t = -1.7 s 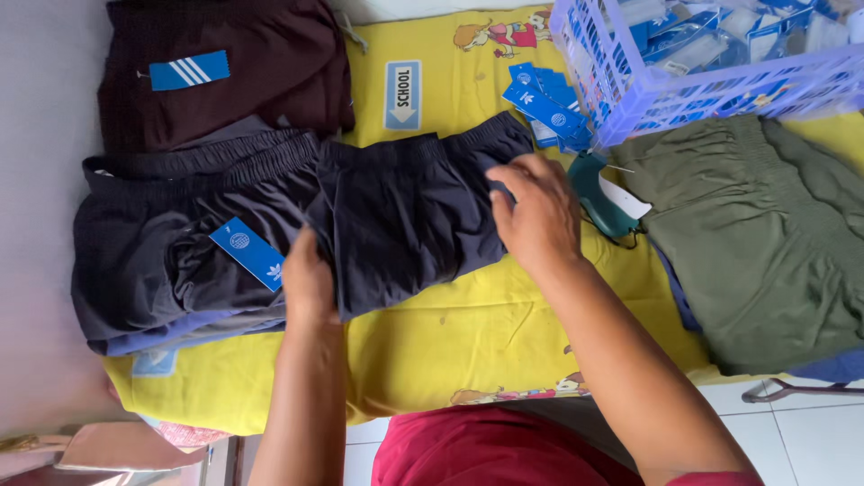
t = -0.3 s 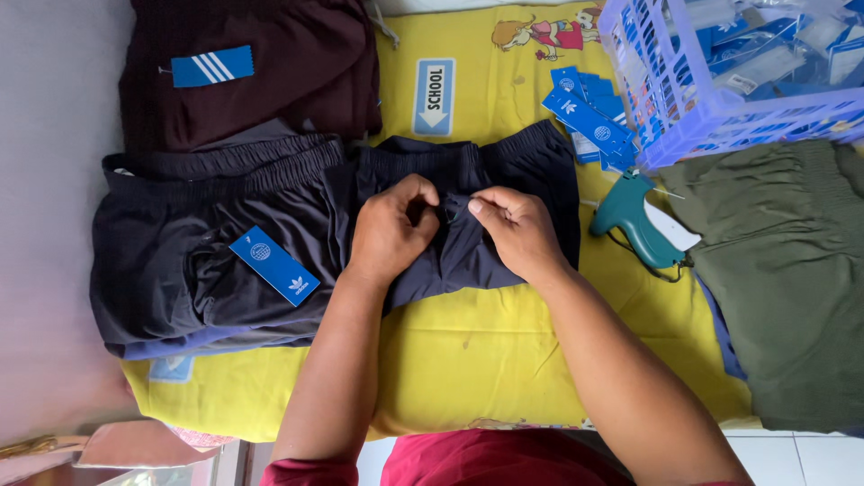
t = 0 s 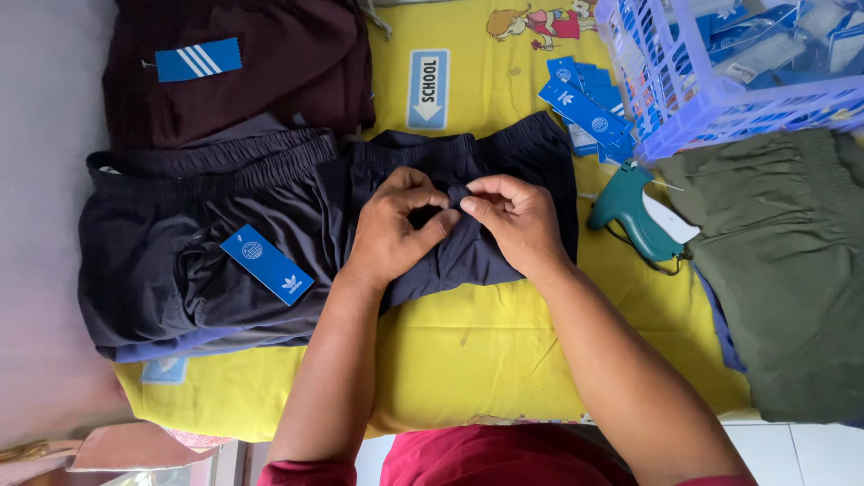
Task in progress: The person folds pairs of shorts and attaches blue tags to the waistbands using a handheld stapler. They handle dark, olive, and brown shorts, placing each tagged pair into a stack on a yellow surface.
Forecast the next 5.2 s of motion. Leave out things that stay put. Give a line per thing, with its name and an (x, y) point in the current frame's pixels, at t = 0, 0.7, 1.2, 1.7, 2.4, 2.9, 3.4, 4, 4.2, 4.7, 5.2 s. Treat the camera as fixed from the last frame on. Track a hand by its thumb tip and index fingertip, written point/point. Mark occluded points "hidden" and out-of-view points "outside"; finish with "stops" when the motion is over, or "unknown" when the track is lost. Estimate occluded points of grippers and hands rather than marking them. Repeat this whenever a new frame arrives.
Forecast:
left hand: (450, 212)/(447, 206) (447, 207)/(449, 206) (422, 214)/(424, 200) (449, 224)/(453, 204) (432, 194)/(438, 196) (429, 193)/(435, 200) (435, 194)/(441, 203) (459, 226)/(444, 213) (444, 213)/(443, 215) (446, 207)/(446, 209) (443, 217)/(448, 216)
right hand: (464, 201)/(468, 186) (461, 219)/(465, 191) (474, 210)/(475, 192) (472, 208)/(472, 193) (474, 209)/(476, 195) (476, 207)/(475, 192) (453, 207)/(452, 197) (466, 203)/(462, 197) stops

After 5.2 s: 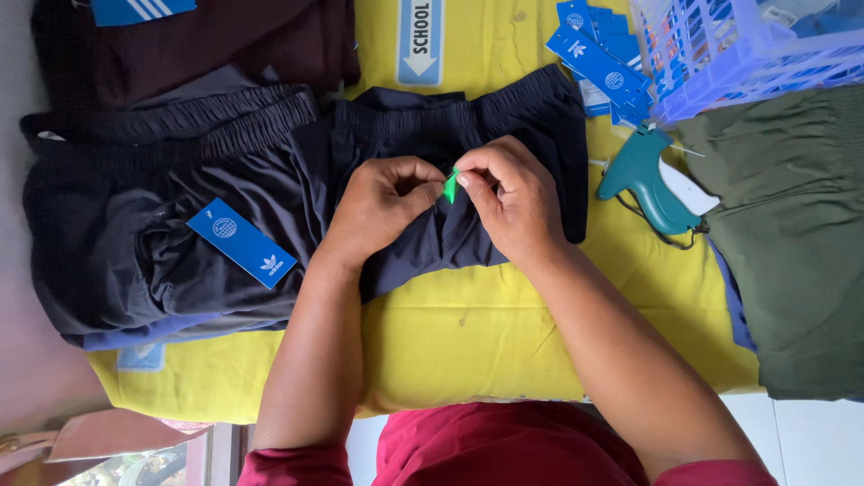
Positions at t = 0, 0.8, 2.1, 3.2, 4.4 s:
blue Adidas hang tag: (595, 63) (595, 63) (582, 52) (456, 156) (471, 182)
left hand: (439, 186)/(445, 185) (433, 184)/(437, 186) (427, 201)/(438, 197) (440, 188)/(442, 193) (435, 190)/(439, 192)
right hand: (461, 167)/(457, 165) (458, 199)/(456, 197) (586, 80)/(595, 46) (470, 155)/(478, 149) (466, 179)/(469, 161)

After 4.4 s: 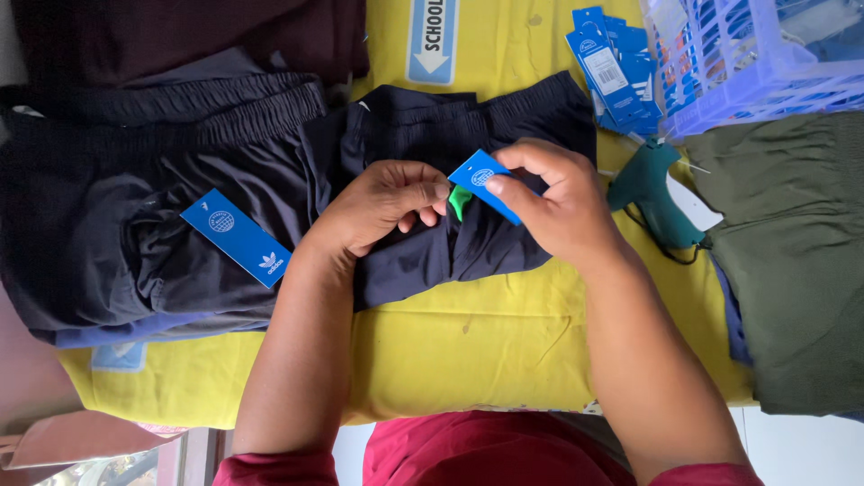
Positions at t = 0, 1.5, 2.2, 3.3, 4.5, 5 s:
blue Adidas hang tag: (494, 186) (488, 215) (490, 215) (475, 200) (480, 197) (481, 201)
teal tagging gun: (660, 196) (654, 178) (546, 209) (494, 239) (504, 237) (511, 242)
left hand: (449, 192)/(451, 193) (453, 199)/(452, 188) (450, 200)/(452, 181) (454, 202)/(456, 182) (457, 206)/(492, 188) (478, 207)/(480, 185)
right hand: (483, 182)/(488, 164) (621, 185)/(645, 146) (551, 234)/(542, 163) (525, 237)/(502, 208) (513, 219)/(505, 201) (501, 220)/(502, 208)

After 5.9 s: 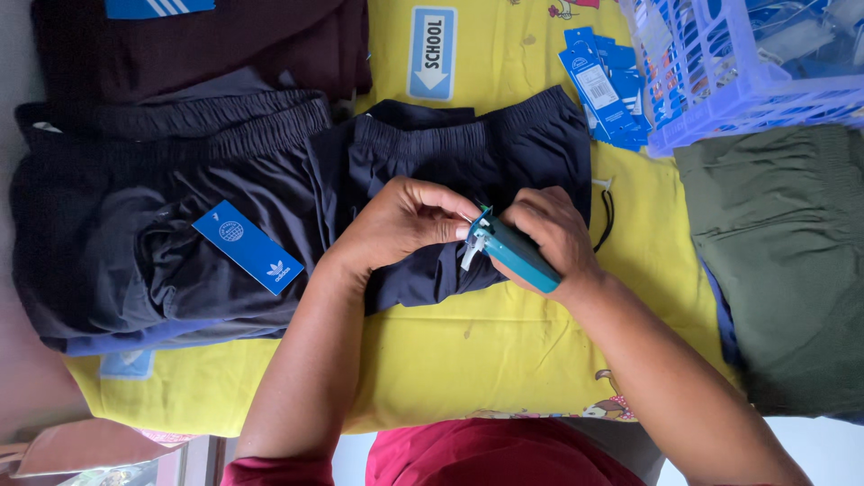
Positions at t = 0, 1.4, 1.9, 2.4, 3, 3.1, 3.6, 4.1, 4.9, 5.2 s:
dark navy shorts with green label: (456, 200) (463, 196) (455, 199) (448, 195) (407, 206) (392, 205) (241, 194) (243, 169) (232, 177) (229, 181)
blue Adidas hang tag: (482, 223) (482, 209) (482, 211) (482, 211) (462, 236) (447, 245) (186, 321) (144, 208) (218, 266) (246, 276)
teal tagging gun: (516, 252) (638, 169) (631, 186) (651, 197) stops
left hand: (477, 237)/(484, 212) (464, 200)/(459, 172) (398, 168)/(350, 96) (412, 166)/(377, 123) (360, 149)/(352, 108) (357, 146)/(341, 101) (24, 167)/outside (78, 124)/outside (180, 229)/(102, 151) (202, 246)/(122, 153)
right hand: (486, 243)/(507, 233) (635, 159)/(654, 153) (648, 197)/(666, 142) (518, 149)/(558, 77) (473, 168)/(509, 120) (452, 189)/(479, 148) (348, 177)/(339, 150) (275, 208)/(284, 130) (186, 261)/(188, 151) (218, 274)/(232, 169)

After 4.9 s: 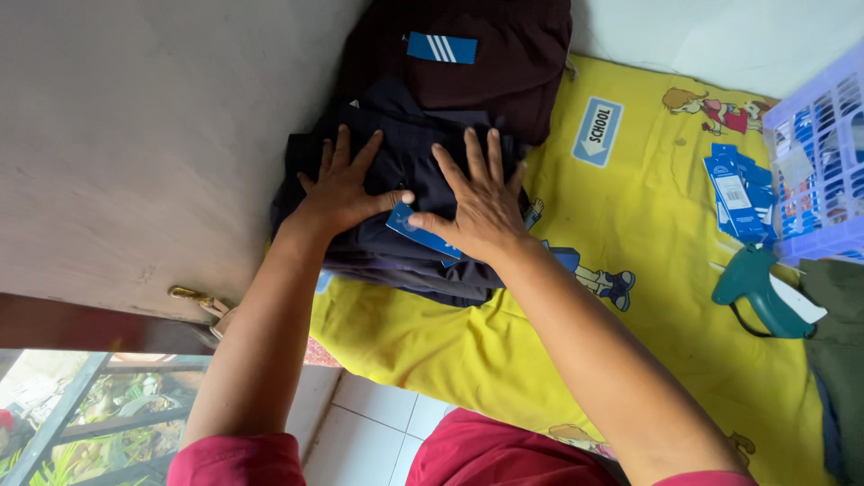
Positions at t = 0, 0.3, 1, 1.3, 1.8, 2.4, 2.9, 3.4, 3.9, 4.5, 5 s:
blue Adidas hang tag: (424, 229) (433, 245) (427, 234) stops
olive green shorts: (840, 362) (840, 362) (840, 362) (840, 362) outside outside outside outside (829, 349) (848, 331) (669, 242)
left hand: (414, 195)/(379, 133) (420, 212)/(386, 138) (461, 192)/(465, 170) (588, 259)/(592, 256) (743, 310)/(706, 284) (715, 282)/(701, 264) (737, 278)/(748, 298) (748, 306)/(754, 264) (737, 304)/(708, 277) (705, 289)/(735, 258) (554, 271)/(552, 240)
right hand: (410, 218)/(438, 148) (420, 236)/(450, 169) (588, 239)/(586, 241) (630, 279)/(631, 270) (819, 337)/(859, 321) outside outside (784, 351)/(839, 329) outside outside (717, 206)/(746, 169)

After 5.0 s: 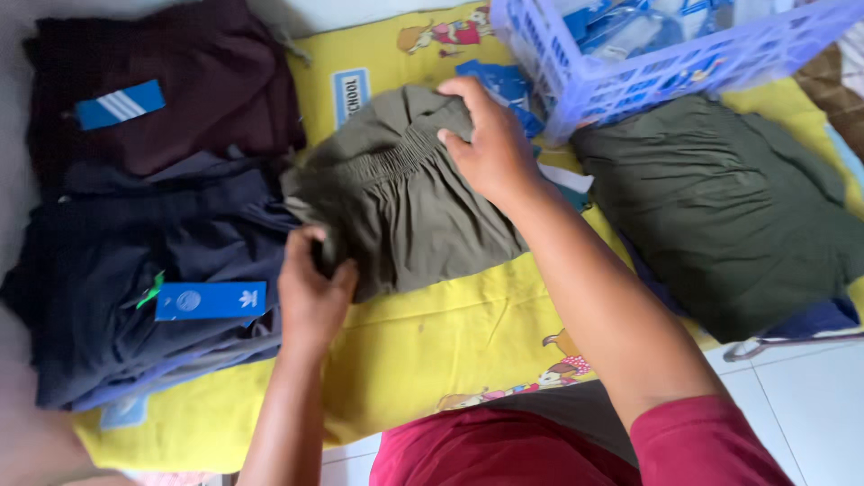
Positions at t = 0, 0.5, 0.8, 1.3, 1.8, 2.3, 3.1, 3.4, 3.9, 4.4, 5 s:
olive green shorts: (405, 196) (416, 197) (412, 187) (392, 173) (407, 180) (406, 178) stops
left hand: (347, 268)/(325, 241) (355, 198)/(349, 164) (356, 185)/(350, 174) (341, 162)/(339, 154) (383, 206)/(368, 182) (378, 194)/(377, 190) (370, 204)/(364, 191) (374, 200)/(386, 192) (385, 191)/(388, 190) (392, 190)/(391, 192) (377, 179)/(379, 190)
right hand: (445, 135)/(442, 91) (404, 192)/(402, 159) (424, 176)/(420, 158) (424, 118)/(407, 93) (400, 200)/(408, 196) (416, 179)/(413, 181) (422, 175)/(415, 174) (420, 181)/(414, 173) (414, 187)/(408, 174) (414, 188)/(408, 174) (421, 186)/(416, 170)

